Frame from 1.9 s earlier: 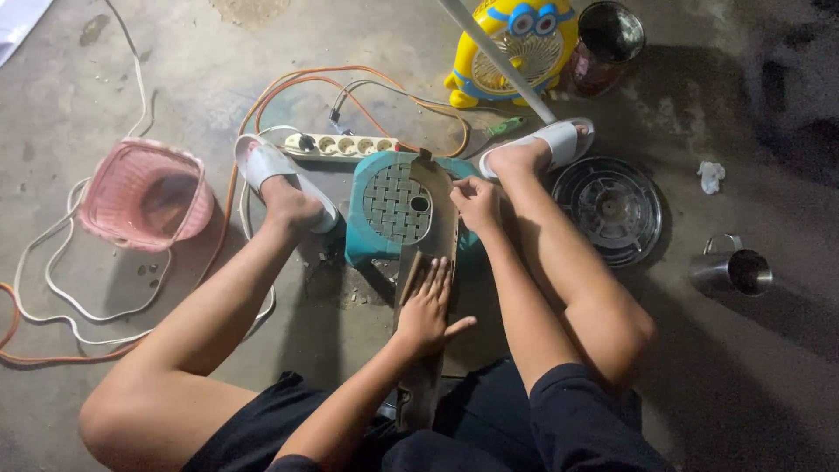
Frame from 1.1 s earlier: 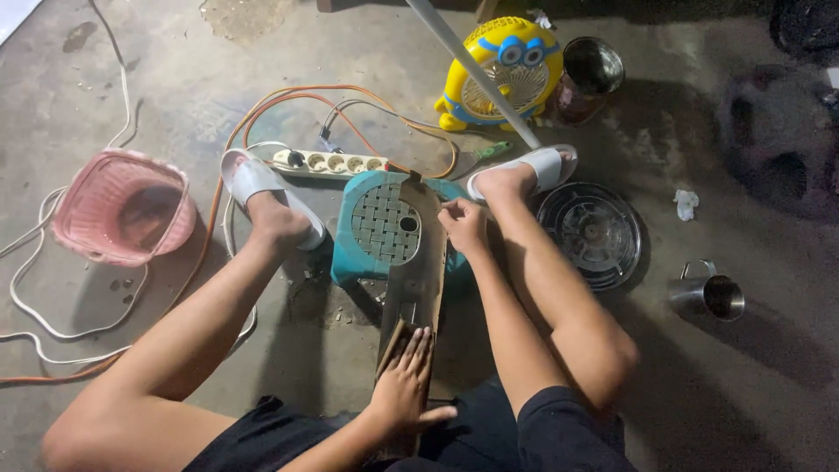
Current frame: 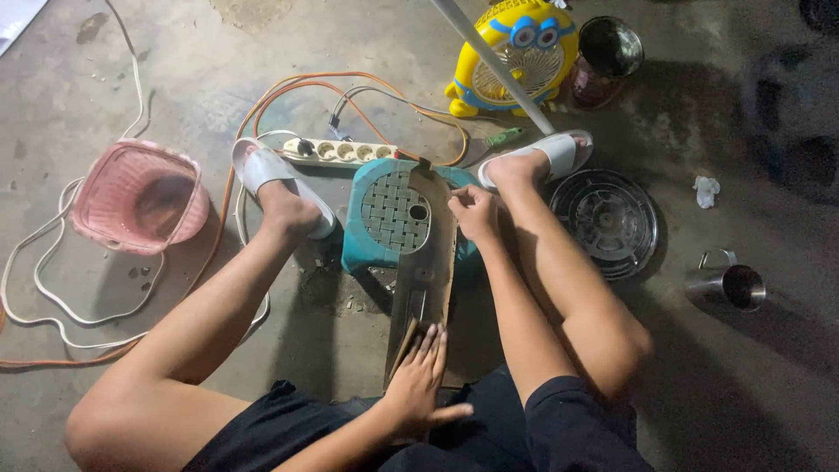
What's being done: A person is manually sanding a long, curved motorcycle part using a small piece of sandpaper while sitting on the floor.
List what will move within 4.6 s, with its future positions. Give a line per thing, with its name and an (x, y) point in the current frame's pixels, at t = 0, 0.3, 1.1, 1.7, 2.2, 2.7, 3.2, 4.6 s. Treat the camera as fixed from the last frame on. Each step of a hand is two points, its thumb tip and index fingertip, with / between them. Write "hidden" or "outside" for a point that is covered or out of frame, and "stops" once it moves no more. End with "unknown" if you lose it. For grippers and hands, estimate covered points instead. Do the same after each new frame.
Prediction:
small folded brown sandpaper: (412, 341) (419, 300) (418, 292) (424, 272) (425, 250) (427, 238) stops
left hand: (471, 406)/(442, 333) (478, 371)/(446, 295) (479, 355)/(448, 283) (490, 330)/(451, 262) (488, 309)/(453, 243) (489, 293)/(453, 232) (489, 285)/(453, 227) (491, 286)/(451, 228)

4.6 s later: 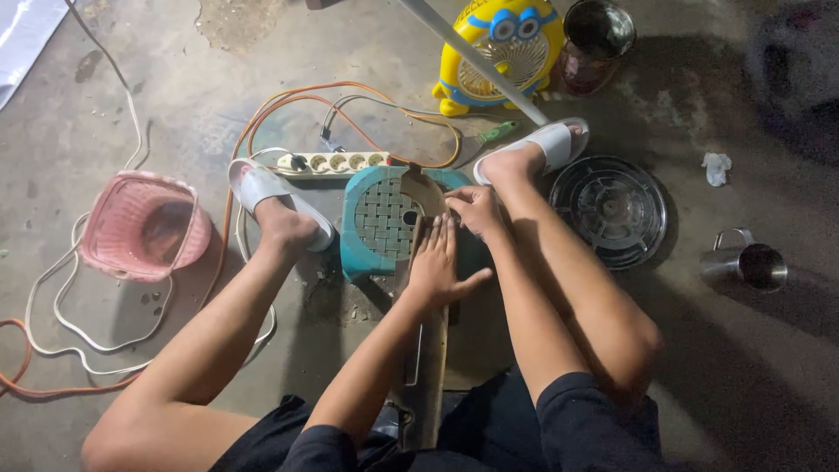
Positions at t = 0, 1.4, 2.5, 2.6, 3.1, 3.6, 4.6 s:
small folded brown sandpaper: (422, 232) (421, 235) (421, 252) (424, 263) (424, 261) (425, 263) (423, 236)
left hand: (492, 280)/(449, 224) (489, 277)/(447, 225) (493, 297)/(448, 239) (492, 311)/(449, 250) (492, 307)/(449, 248) (492, 312)/(450, 249) (489, 275)/(451, 226)

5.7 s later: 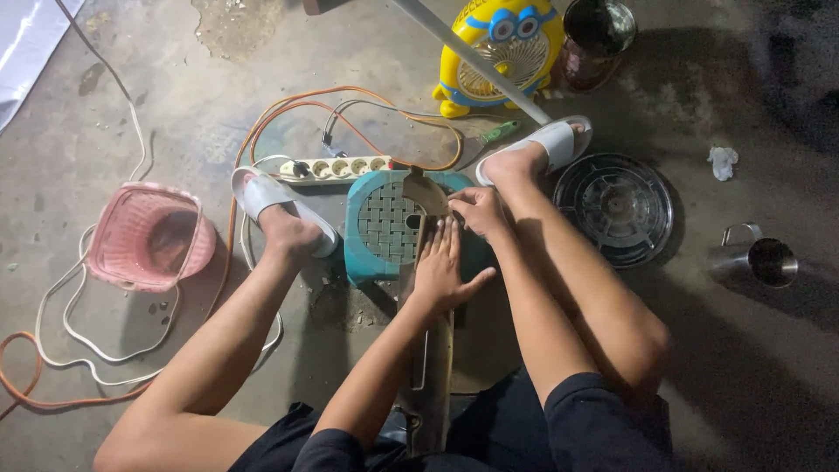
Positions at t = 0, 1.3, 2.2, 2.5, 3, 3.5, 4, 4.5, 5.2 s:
small folded brown sandpaper: (426, 233) (430, 263) (429, 301) (430, 283) (430, 283) (431, 259) (431, 257) (429, 252) (428, 272)
left hand: (494, 278)/(453, 225) (498, 315)/(457, 253) (499, 361)/(457, 289) (499, 344)/(457, 277) (497, 343)/(456, 278) (498, 313)/(458, 251) (499, 305)/(457, 245) (497, 298)/(456, 240) (494, 335)/(455, 266)

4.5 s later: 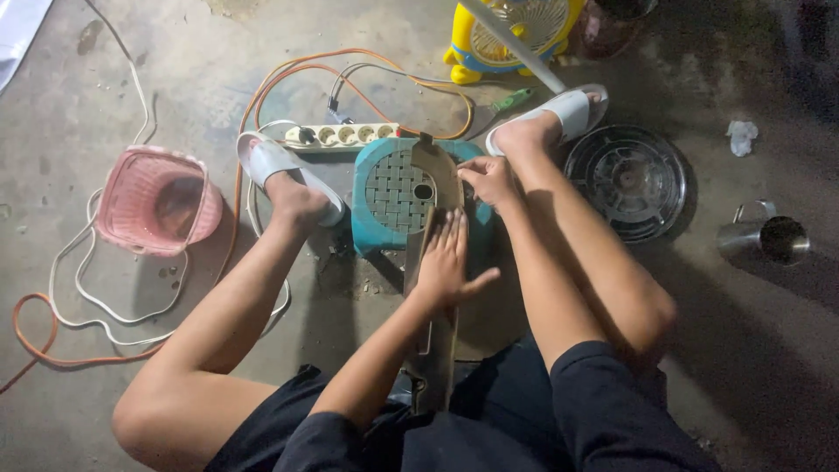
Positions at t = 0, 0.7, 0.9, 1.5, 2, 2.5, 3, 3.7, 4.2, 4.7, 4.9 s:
small folded brown sandpaper: (434, 227) (432, 247) (434, 201) (436, 191) (432, 193) (431, 229) (435, 228) (433, 202) (432, 203) (434, 202) (431, 235)
left hand: (500, 275)/(461, 216) (496, 311)/(460, 241) (501, 253)/(460, 194) (504, 240)/(462, 183) (501, 243)/(458, 187) (495, 282)/(460, 219) (503, 281)/(462, 217) (501, 250)/(459, 194) (499, 247)/(458, 195) (502, 247)/(459, 193) (498, 285)/(457, 224)

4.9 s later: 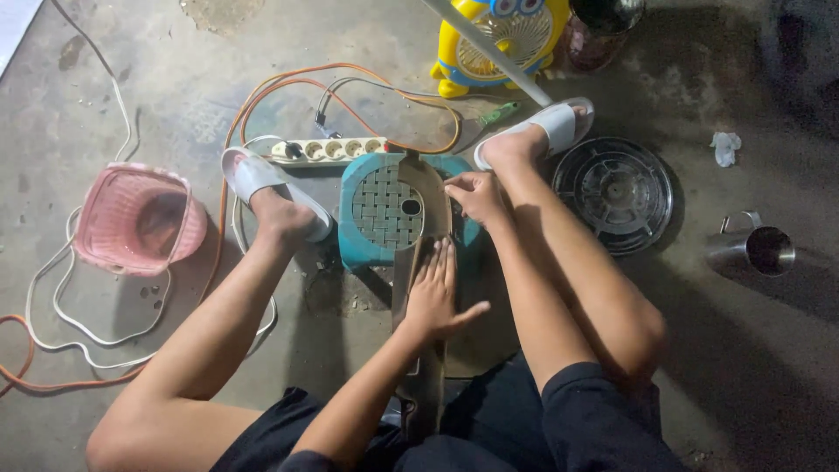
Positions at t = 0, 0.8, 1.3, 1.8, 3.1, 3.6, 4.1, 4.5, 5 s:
small folded brown sandpaper: (423, 254) (421, 220) (420, 219) (421, 221) (422, 249) (420, 258) (420, 257) (421, 231) (421, 228)
left hand: (491, 304)/(449, 243) (488, 263)/(447, 213) (488, 268)/(446, 213) (490, 267)/(446, 213) (491, 296)/(447, 239) (487, 308)/(445, 249) (488, 307)/(445, 246) (494, 274)/(447, 221) (492, 278)/(447, 220)
right hand: (450, 190)/(446, 185) (448, 189)/(443, 186) (444, 187)/(439, 184) (478, 165)/(470, 164) (462, 171)/(455, 168) (441, 190)/(437, 186) stops

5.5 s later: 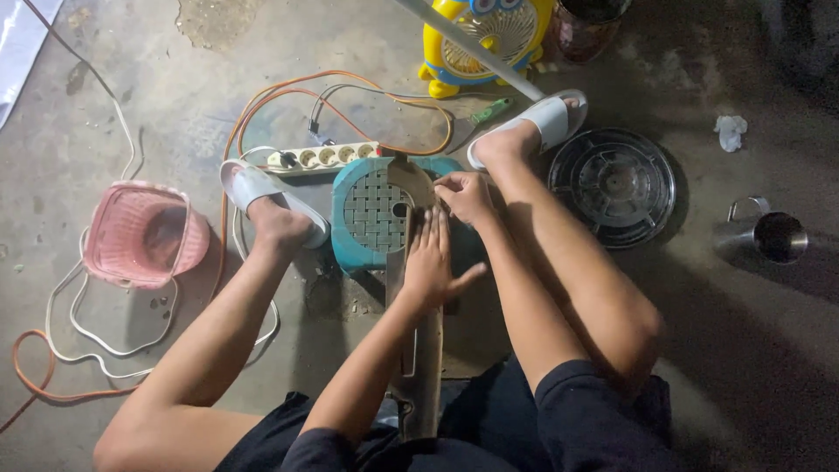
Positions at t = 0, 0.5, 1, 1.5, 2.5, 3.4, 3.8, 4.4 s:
small folded brown sandpaper: (414, 224) (417, 224) (415, 223) (414, 228) (413, 233) (416, 230) (416, 270) (423, 259)
left hand: (488, 276)/(441, 216) (490, 279)/(443, 218) (490, 274)/(441, 216) (487, 275)/(440, 219) (490, 288)/(440, 225) (487, 283)/(442, 222) (489, 328)/(444, 259) (493, 318)/(447, 252)

